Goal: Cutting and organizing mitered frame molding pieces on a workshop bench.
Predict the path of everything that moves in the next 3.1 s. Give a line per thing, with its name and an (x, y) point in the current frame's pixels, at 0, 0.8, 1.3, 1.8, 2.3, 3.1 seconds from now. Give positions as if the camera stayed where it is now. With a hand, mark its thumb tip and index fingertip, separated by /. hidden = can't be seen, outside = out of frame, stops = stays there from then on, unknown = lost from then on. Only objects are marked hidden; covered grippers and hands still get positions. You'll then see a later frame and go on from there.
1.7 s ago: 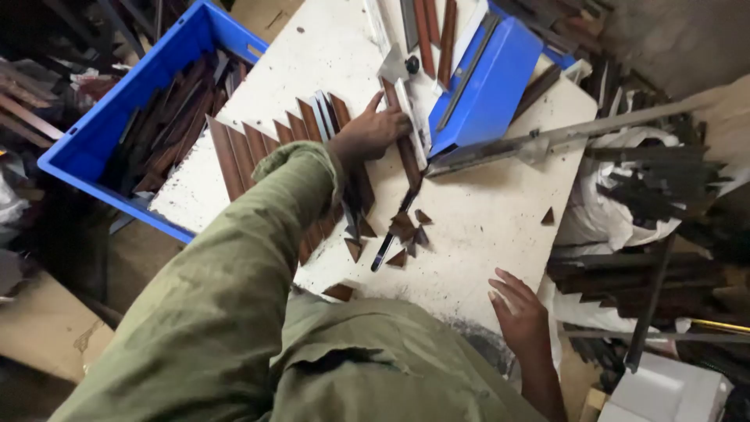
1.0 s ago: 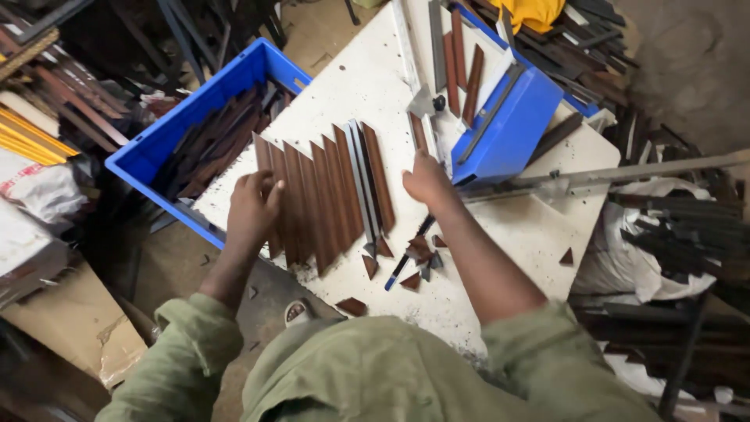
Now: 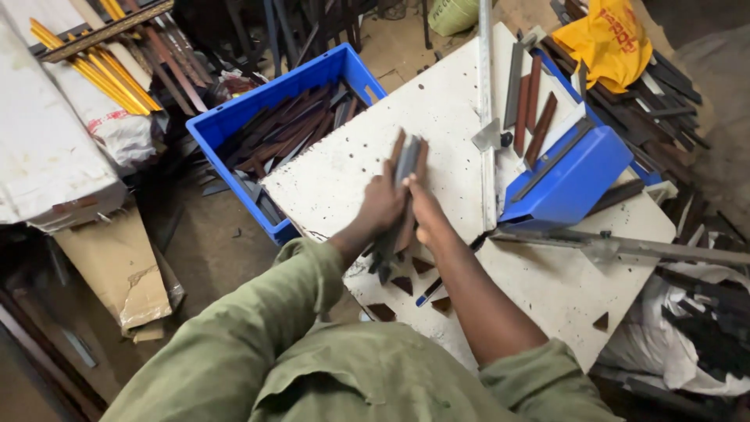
bunch of mitered molding pieces: (398, 199) (305, 102) hidden hidden hidden hidden
small triangular molding offcuts: (420, 287) (420, 287) (449, 284) (533, 334) hidden hidden
left hand: (408, 178)/(389, 161) (279, 279)/(269, 257) (287, 278)/(283, 257) (363, 300)/(365, 279) (346, 346)/(349, 323) outside
right hand: (408, 178)/(412, 187) (367, 68)/(354, 94) (361, 279)/(368, 247) (500, 318)/(519, 307) (564, 403)/(590, 397) (588, 340)/(589, 330)

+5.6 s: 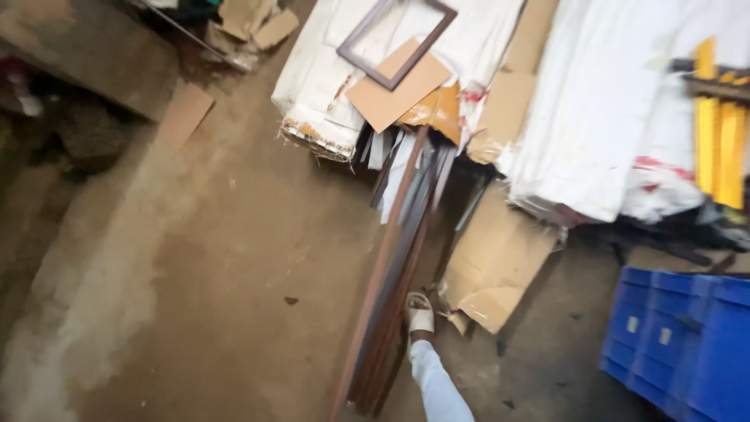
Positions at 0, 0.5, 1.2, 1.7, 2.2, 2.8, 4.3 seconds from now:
long brown molding strip: (379, 270) (339, 416) outside outside outside outside outside
right hand: (385, 250)/(389, 236) (354, 387)/(342, 374) outside outside outside outside outside

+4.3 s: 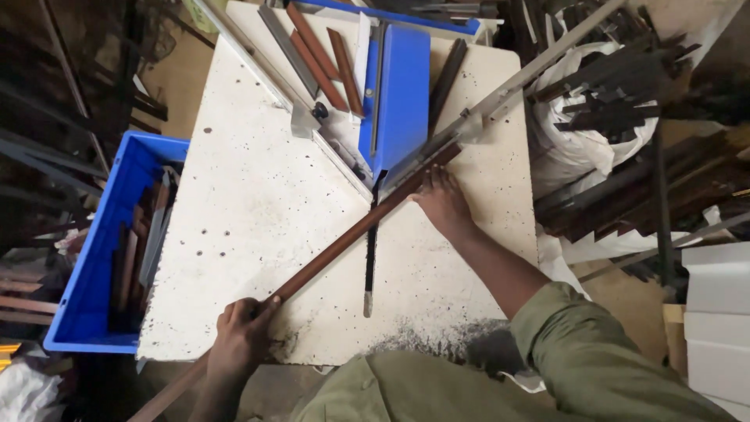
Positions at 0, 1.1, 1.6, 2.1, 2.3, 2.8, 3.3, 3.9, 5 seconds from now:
long brown molding strip: (293, 285) (218, 354) (281, 314) (285, 289) (273, 299) (248, 321) (233, 353) (282, 295) (208, 358)
short brown molding piece: hidden (430, 248) (463, 291) stops
short brown molding piece: hidden hidden hidden hidden hidden hidden (454, 284) (470, 296) (470, 296)
left hand: (264, 332)/(275, 297) (265, 333)/(279, 299) (308, 308)/(318, 285) (281, 301)/(288, 286) (282, 301)/(288, 288) (285, 299)/(290, 287) (310, 297)/(312, 290) (272, 317)/(272, 304) (278, 306)/(282, 294)
right hand: (410, 197)/(430, 167) (417, 262)/(424, 234) (410, 219)/(407, 196) (425, 188)/(433, 167) (424, 188)/(433, 165) (428, 187)/(428, 167) (432, 259)/(430, 245) (409, 198)/(420, 172) (407, 231)/(410, 204)

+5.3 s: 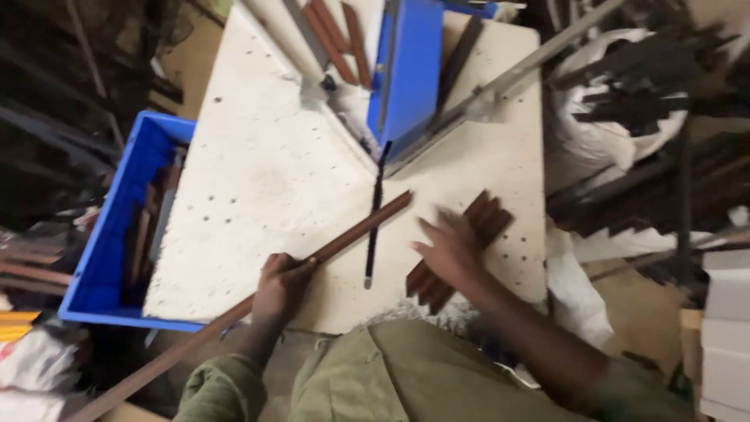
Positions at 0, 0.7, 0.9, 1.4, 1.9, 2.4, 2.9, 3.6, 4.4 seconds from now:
long brown molding strip: (246, 307) (294, 253) (286, 258) (256, 277) (215, 308) (275, 274) (291, 256) (256, 278) (263, 284)
short brown molding piece: (446, 244) (460, 251) stops
short brown molding piece: hidden hidden hidden hidden (439, 211) (450, 257) stops
left hand: (313, 267)/(316, 261) (277, 273)/(282, 260) (279, 272)/(285, 258) (285, 268)/(288, 257) (288, 266)/(291, 255) (314, 257)/(318, 246) (282, 271)/(290, 256) (288, 267)/(291, 258) (322, 253)/(328, 241)
right hand: (412, 245)/(421, 218) (416, 173)/(434, 144) (418, 174)/(438, 144) (418, 166)/(438, 136) (428, 226)/(433, 206) (409, 199)/(408, 179) (422, 170)/(441, 143) (427, 172)/(427, 149) (413, 197)/(413, 177)

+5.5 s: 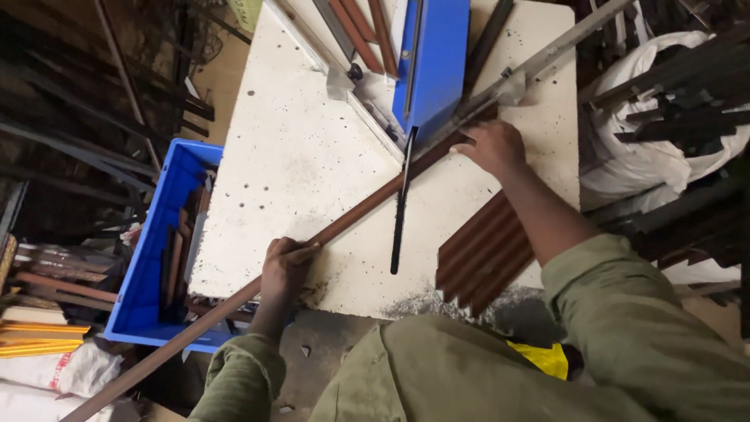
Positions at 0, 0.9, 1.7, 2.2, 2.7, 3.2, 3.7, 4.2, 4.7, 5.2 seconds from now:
long brown molding strip: (281, 268) (316, 260) (303, 252) (292, 258) (250, 287) (295, 272) (325, 239) (288, 260) (247, 294) (312, 266)
short brown molding piece: hidden hidden hidden hidden (462, 173) (479, 212) stops
short brown molding piece: hidden hidden hidden hidden hidden hidden hidden hidden (453, 171) (469, 205)
left hand: (316, 255)/(319, 247) (360, 236)/(369, 223) (309, 254)/(313, 242) (313, 251)/(316, 242) (314, 254)/(317, 244) (371, 233)/(379, 221) (308, 259)/(310, 246) (309, 258)/(312, 248) (309, 259)/(313, 247) (385, 224)/(393, 212)
right hand: (454, 152)/(466, 129) (439, 187)/(437, 164) (450, 154)/(461, 126) (449, 188)/(454, 158) (442, 182)/(448, 171) (425, 202)/(421, 181) (452, 157)/(469, 128) (451, 150)/(472, 133) (446, 179)/(451, 163) (429, 196)/(431, 170)

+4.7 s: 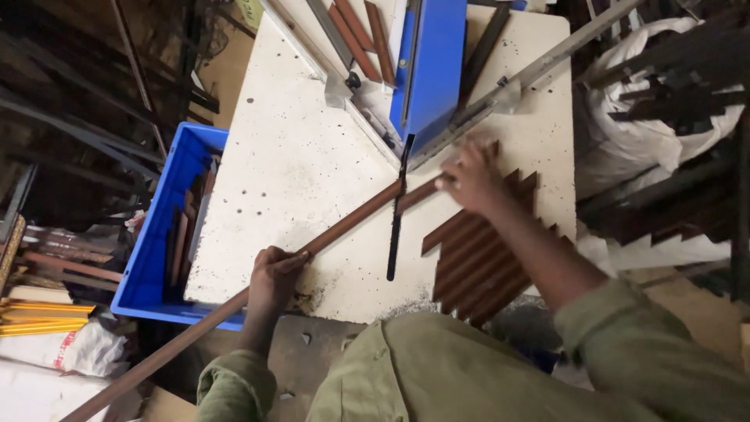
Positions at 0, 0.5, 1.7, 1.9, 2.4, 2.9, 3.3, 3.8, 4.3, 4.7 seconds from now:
long brown molding strip: (240, 300) (306, 273) (321, 246) (280, 275) (358, 225) (384, 201) (389, 196) (346, 230) (422, 189) (440, 159)
short brown molding piece: (446, 178) (462, 212) stops
short brown molding piece: hidden hidden hidden (456, 167) (459, 200) stops
short brown molding piece: hidden hidden hidden hidden hidden hidden hidden (453, 174) (461, 193) (461, 193)
left hand: (303, 265)/(307, 253) (379, 230)/(387, 218) (309, 266)/(310, 257) (305, 267)/(309, 254) (373, 224)/(380, 214) (316, 256)/(321, 243) (316, 256)/(321, 246) (318, 260)/(323, 249) (386, 218)/(395, 209) (337, 243)/(333, 224)
right hand: (440, 186)/(445, 170) (423, 203)/(425, 177) (447, 159)/(460, 145) (443, 184)/(450, 171) (431, 193)/(429, 176) (456, 161)/(469, 145) (454, 159)/(465, 146) (471, 168)/(457, 163) (431, 205)/(434, 175) (449, 168)/(459, 144)

